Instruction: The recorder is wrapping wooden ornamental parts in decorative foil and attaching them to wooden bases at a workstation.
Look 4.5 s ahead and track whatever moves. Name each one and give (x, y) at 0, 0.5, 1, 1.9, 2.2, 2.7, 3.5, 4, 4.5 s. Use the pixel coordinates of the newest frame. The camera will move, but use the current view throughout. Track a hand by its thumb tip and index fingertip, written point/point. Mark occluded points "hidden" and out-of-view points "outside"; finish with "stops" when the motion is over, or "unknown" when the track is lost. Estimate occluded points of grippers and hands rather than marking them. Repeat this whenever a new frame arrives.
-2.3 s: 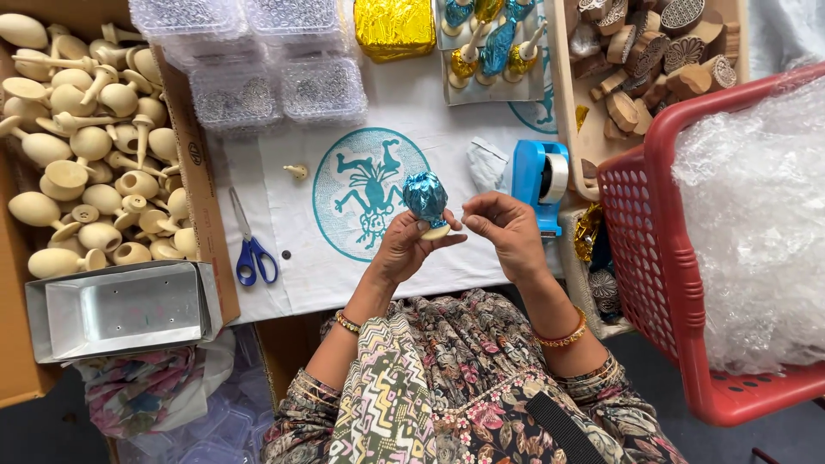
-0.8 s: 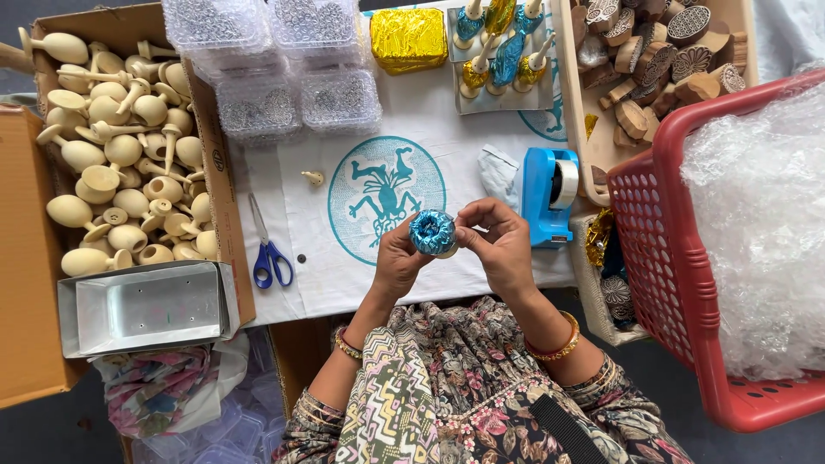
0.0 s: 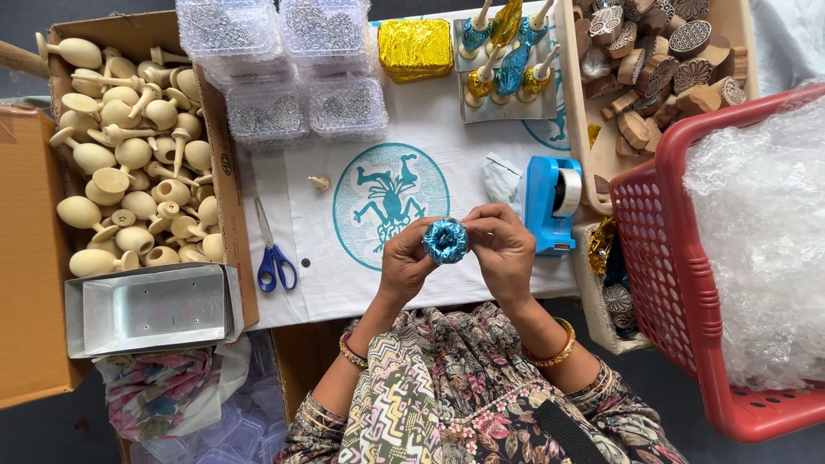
blue foil-wrapped wooden pot: (445, 241) (452, 248) (472, 267) (477, 303) (474, 292) (477, 235) (453, 199) (435, 151) (430, 151)
pointed wooden finial: (318, 183) (318, 183) (318, 183) (318, 183) (318, 183) (318, 183) (318, 183) (318, 183) (348, 178)
left hand: (449, 252)/(449, 231) (450, 240)/(452, 228) (452, 243)/(461, 241) (473, 275)/(460, 257) (457, 263)/(454, 248) (464, 251)/(468, 219) (440, 220)/(440, 197) (365, 207)/(342, 191) (356, 183)/(358, 174)
right hand: (463, 233)/(464, 227) (464, 236)/(457, 225) (465, 252)/(469, 237) (476, 284)/(465, 276) (467, 277)/(463, 269) (463, 244)/(464, 228) (437, 228)/(456, 166) (434, 161)/(430, 133) (424, 192)/(422, 162)

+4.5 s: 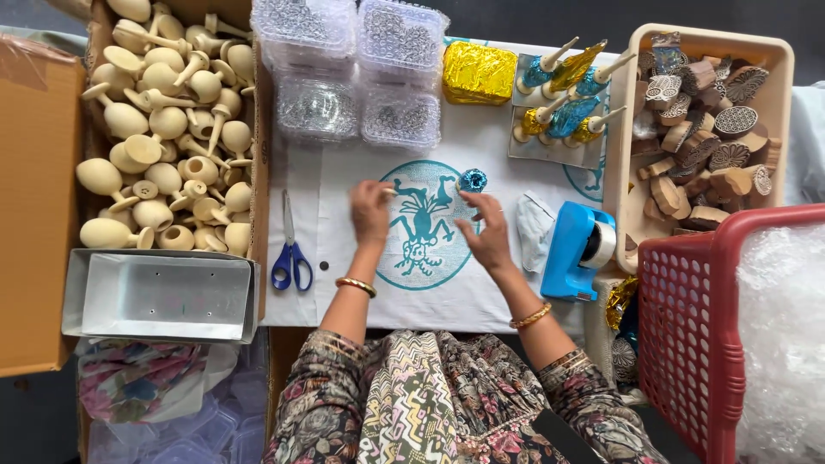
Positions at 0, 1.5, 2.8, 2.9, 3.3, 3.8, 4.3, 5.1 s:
blue foil-wrapped wooden pot: (473, 180) (475, 183) (472, 182) (471, 182) (528, 171) (529, 170) stops
pointed wooden finial: (388, 192) (484, 175) (485, 175) (484, 177) (550, 166) (547, 165) (547, 157) (547, 157)
left hand: (388, 194)/(391, 186) (483, 192)/(484, 164) (482, 186)/(484, 161) (476, 197)/(477, 157) (445, 234)/(439, 206) (449, 255)/(448, 232) (428, 247)/(426, 225) (355, 234)/(347, 248)
right hand: (458, 219)/(464, 190) (483, 177)/(488, 175) (472, 178)/(482, 172) (472, 180)/(481, 173) (539, 168)/(540, 158) (537, 168)/(538, 156) (538, 202)/(569, 173) (489, 252)/(493, 230)

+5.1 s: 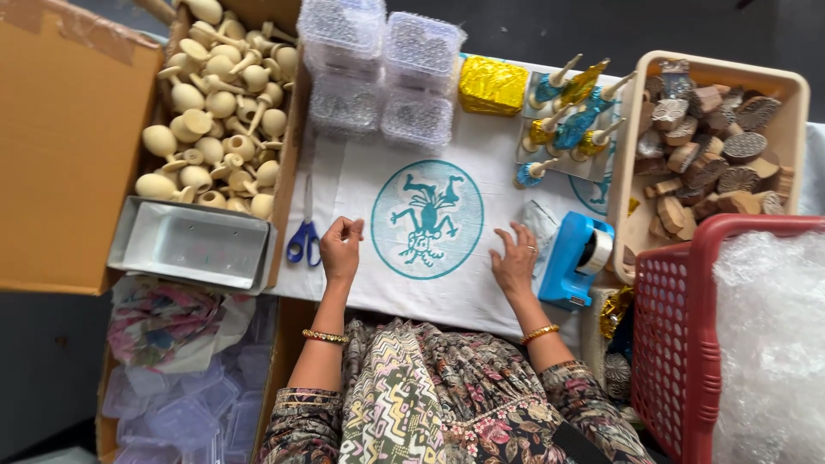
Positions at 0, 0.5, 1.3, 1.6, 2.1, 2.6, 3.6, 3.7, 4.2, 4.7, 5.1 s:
plain wooden egg-shaped pot: hidden hidden hidden (390, 210) (417, 226) (438, 238) (466, 214) (468, 212) (468, 217) (482, 219) (459, 212)
plain wooden egg-shaped pot: (160, 140) (160, 140) (160, 140) (160, 140) (160, 140) (180, 108) (377, 188) (354, 171) (195, 133) stops
pointed wooden finial: (258, 113) (258, 113) (258, 113) (258, 113) (258, 113) (258, 113) (258, 113) (258, 113) (258, 113) (314, 98) (415, 191)
left hand: (365, 222)/(356, 235) (231, 199)/(232, 212) (278, 165)/(272, 148) (382, 186)/(392, 188) (258, 125)/(262, 111) (181, 110)/(165, 103) (380, 196)/(372, 188) (362, 188)/(341, 170) (278, 140)/(268, 133) (302, 134)/(310, 128) (403, 209)/(407, 206)
right hand: (490, 254)/(494, 232) (472, 265)/(483, 241) (465, 270)/(477, 237) (404, 248)/(419, 208) (412, 233)/(419, 214) (426, 241)/(438, 228) (458, 228)/(466, 196) (459, 226)/(469, 196) (460, 230)/(468, 202) (472, 229)/(485, 206) (493, 221)/(508, 204)

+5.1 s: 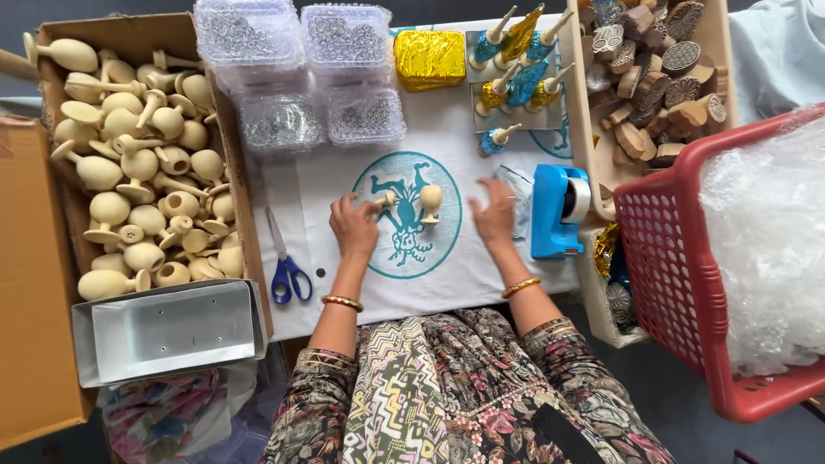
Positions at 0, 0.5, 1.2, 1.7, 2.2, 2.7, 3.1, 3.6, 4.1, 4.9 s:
plain wooden egg-shaped pot: (431, 200) (433, 192) (457, 202) (464, 207) (466, 200) (467, 199) (468, 200) (467, 197) (462, 195) (455, 192)
small pale grey cloth: (518, 196) (494, 196) (467, 204) (465, 185) (471, 216) (470, 220) (470, 221) (468, 219) (465, 218) (459, 215)
left hand: (372, 214)/(376, 210) (442, 203)/(433, 176) (468, 201)/(455, 187) (478, 206)/(457, 188) (471, 205)/(459, 190) (464, 195)/(465, 187) (471, 205)/(465, 188) (462, 202)/(462, 187) (461, 202)/(459, 186) (466, 202)/(457, 170)
right hand: (468, 200)/(479, 180) (490, 215)/(487, 190) (481, 185)/(461, 173) (485, 177)/(463, 170) (490, 176)/(467, 170) (492, 172)/(466, 170) (495, 173)/(468, 172) (493, 174)/(467, 173) (489, 166)/(463, 169) (480, 169)/(466, 158)

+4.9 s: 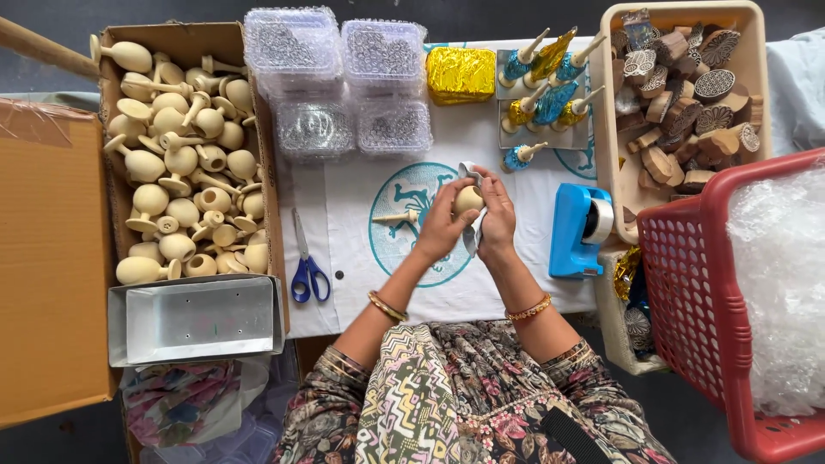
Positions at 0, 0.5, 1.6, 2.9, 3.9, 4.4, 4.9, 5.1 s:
plain wooden egg-shaped pot: (468, 201) (450, 210) (458, 203) (462, 205) (442, 222) stops
small pale grey cloth: (470, 223) (471, 211) (468, 182) (467, 182) (461, 205) (469, 207) (451, 229) (467, 201)
left hand: (478, 211)/(471, 180) (465, 225)/(457, 192) (459, 199)/(454, 190) (474, 206)/(468, 184) (454, 206)/(443, 204) (443, 204)/(445, 217) (443, 219)/(451, 226) (440, 203)/(443, 216)
right hand: (493, 180)/(480, 169) (464, 208)/(463, 204) (484, 191)/(473, 175) (485, 194)/(470, 178) (458, 203)/(458, 192) (466, 198)/(468, 195) (454, 215)/(457, 209) (454, 205)/(458, 196)

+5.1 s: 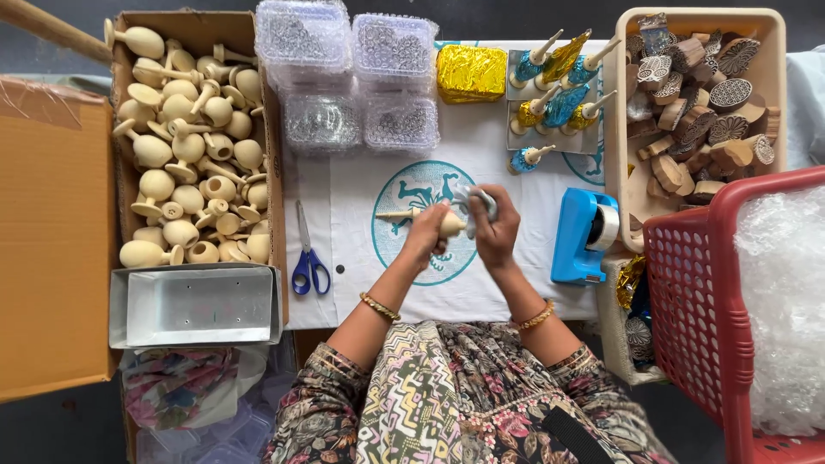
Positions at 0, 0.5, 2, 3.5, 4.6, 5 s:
plain wooden egg-shaped pot: (450, 224) (456, 202) (488, 178) stops
pointed wooden finial: (401, 214) (401, 214) (448, 224) (448, 214) (447, 237) (454, 244)
small pale grey cloth: (474, 201) hidden (456, 210) (482, 193) (454, 230) hidden
left hand: (446, 202)/(449, 215) (437, 205)/(430, 179) (451, 224)/(448, 230) (441, 193)/(450, 188) (458, 240)/(451, 223) (459, 247)/(457, 232)
right hand: (461, 204)/(466, 195) (451, 219)/(453, 191) (449, 201)/(451, 212) (469, 207)/(480, 173) (451, 233)/(452, 221) (449, 238)/(454, 233)

